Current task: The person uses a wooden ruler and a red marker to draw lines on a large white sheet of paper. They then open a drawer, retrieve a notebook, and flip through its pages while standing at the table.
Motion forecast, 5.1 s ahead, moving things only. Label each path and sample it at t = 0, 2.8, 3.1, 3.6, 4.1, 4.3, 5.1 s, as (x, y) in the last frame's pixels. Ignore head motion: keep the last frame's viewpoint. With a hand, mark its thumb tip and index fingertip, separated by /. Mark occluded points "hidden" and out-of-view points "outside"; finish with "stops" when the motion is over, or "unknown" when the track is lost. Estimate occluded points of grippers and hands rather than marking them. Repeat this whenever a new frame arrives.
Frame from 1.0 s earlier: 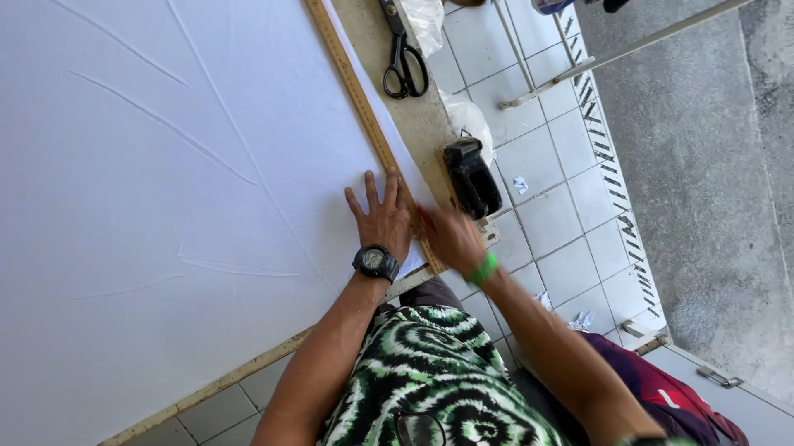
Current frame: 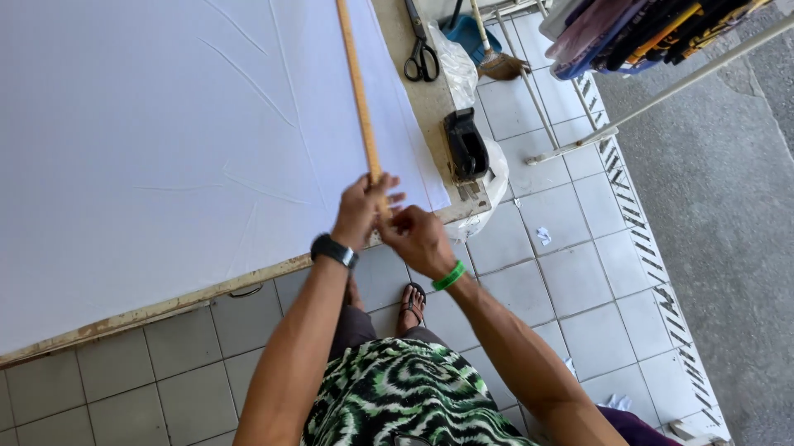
long wooden ruler: (357, 81) hidden (229, 251) (171, 244) (187, 250) (198, 249) (187, 253)
small red marker: hidden (297, 265) (249, 269) (153, 294) (117, 291) (118, 288) (102, 307)
right hand: (376, 231)/(392, 234) (291, 274)/(289, 245) (245, 280)/(247, 265) (155, 299)/(151, 292) (114, 296)/(117, 284) (115, 295)/(118, 282) (89, 309)/(106, 304)

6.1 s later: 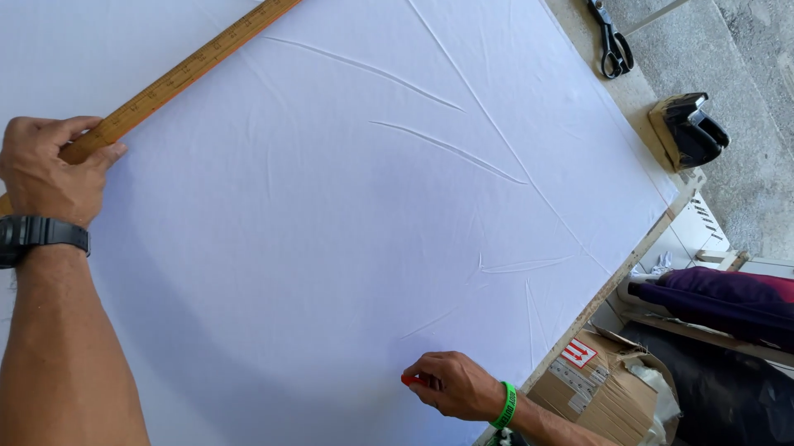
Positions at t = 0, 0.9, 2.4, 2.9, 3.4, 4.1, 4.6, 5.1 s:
long wooden ruler: (130, 114) (145, 105) hidden (165, 101) (254, 338) (268, 340) (314, 371) (306, 355)
small red marker: (409, 379) (402, 371) (116, 158) (381, 359) hidden hidden hidden hidden
left hand: (126, 146)/(93, 119) (109, 145)/(82, 126) unknown
right hand: (410, 384)/(407, 379) (401, 378)/(396, 365) (114, 159)/(118, 161) (385, 352)/(381, 353) outside/(418, 416) outside outside outside

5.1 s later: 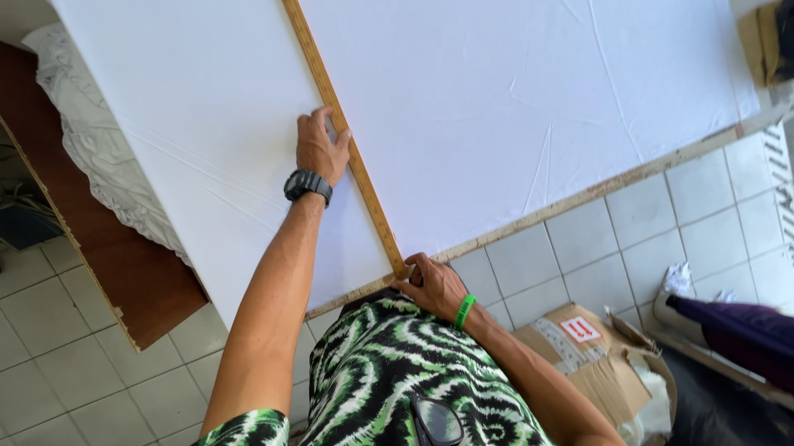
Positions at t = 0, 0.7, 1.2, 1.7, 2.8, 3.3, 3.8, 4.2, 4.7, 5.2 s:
long wooden ruler: (331, 102) outside outside outside hidden hidden hidden (485, 235) stops
small red marker: hidden (376, 67) outside outside hidden hidden hidden hidden hidden hidden
left hand: (349, 132)/(328, 112) (322, 80)/(296, 12) (323, 56)/(309, 31) (327, 71)/(320, 45) unknown
right hand: (397, 284)/(408, 264) (371, 60)/(371, 58) unknown

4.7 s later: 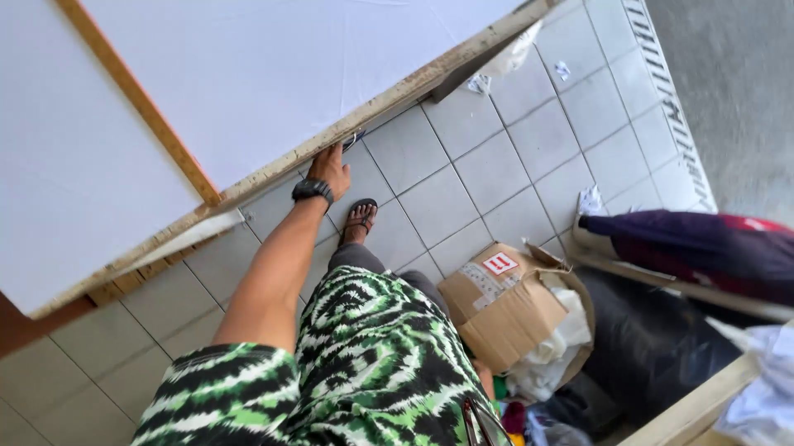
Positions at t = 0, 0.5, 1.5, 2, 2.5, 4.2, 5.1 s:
wooden drawer: (341, 139) (329, 145) (356, 188) stops
left hand: (343, 163)/(337, 142) (364, 178)/(344, 156) (351, 209)/(339, 187) (351, 211)/(338, 200) (363, 204)/(353, 200) (506, 199)/(503, 193) unknown
right hand: (465, 361)/(463, 360) (591, 272)/(593, 277) (550, 225)/(556, 228) unknown

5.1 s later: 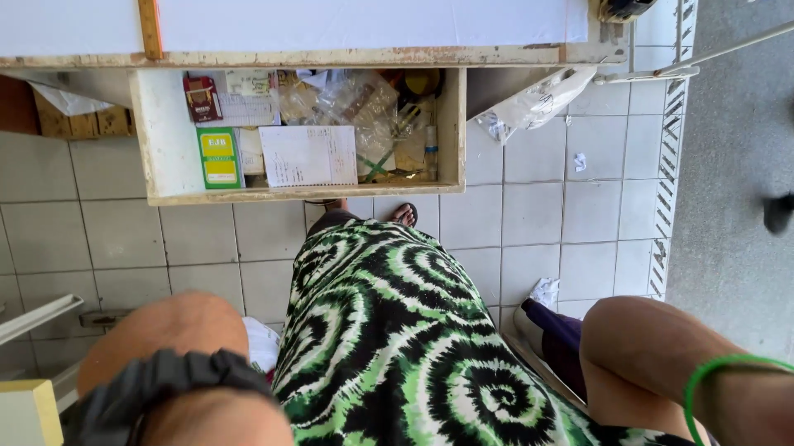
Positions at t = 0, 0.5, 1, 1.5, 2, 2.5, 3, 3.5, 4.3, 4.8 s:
handwritten notebook pages: (308, 156) (308, 156) (308, 156) (315, 158) (303, 148) (286, 66) outside outside outside outside

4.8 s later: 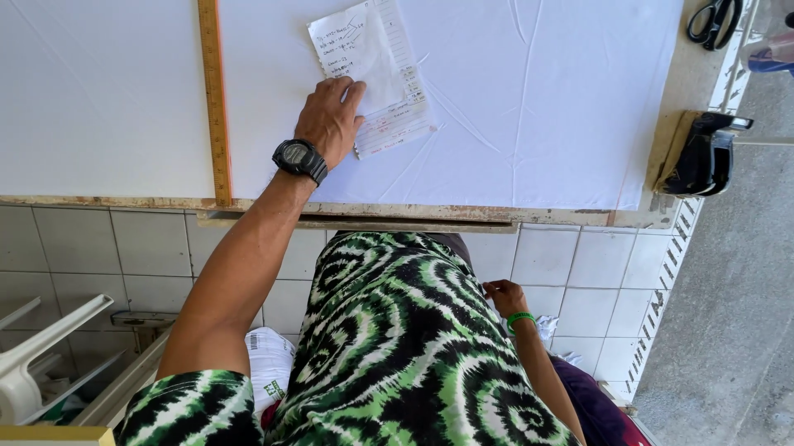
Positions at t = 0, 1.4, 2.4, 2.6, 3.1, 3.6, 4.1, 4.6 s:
loose lined paper sheet: hidden (342, 26) (361, 66) (363, 68) (264, 22) (241, 19) (244, 27) (255, 18)
left hand: (357, 119)/(361, 87) (316, 70)/(326, 56) (377, 157)/(373, 138) (372, 143)/(370, 138) (222, 73)/(217, 71) (197, 70)/(188, 64) (194, 68)/(166, 27) (270, 88)/(261, 65)
right hand: (485, 282)/(485, 286) (489, 263)/(489, 267) (482, 263)/(485, 266) stops

